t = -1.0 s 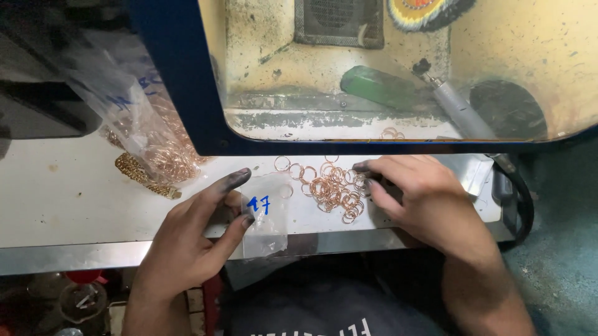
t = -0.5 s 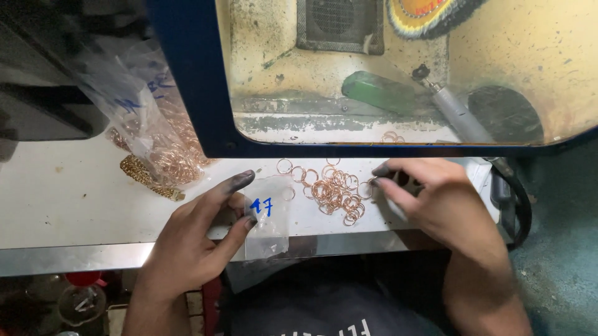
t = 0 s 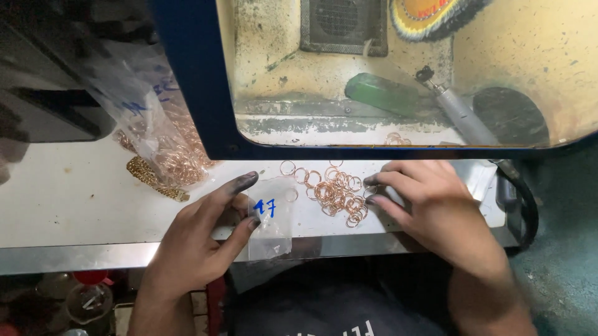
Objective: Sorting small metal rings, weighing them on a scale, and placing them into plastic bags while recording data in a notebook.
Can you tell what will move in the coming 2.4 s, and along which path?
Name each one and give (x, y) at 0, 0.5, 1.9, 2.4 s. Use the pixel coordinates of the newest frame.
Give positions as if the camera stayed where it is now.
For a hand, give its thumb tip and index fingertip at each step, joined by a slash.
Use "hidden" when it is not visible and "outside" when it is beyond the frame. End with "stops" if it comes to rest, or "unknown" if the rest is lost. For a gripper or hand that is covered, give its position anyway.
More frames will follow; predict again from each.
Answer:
small copper ring: (370, 192) (361, 185) (357, 182) (395, 161)
right hand: (376, 201)/(376, 180) (369, 192)/(362, 178) (366, 187)/(362, 174) (408, 164)/(411, 155)

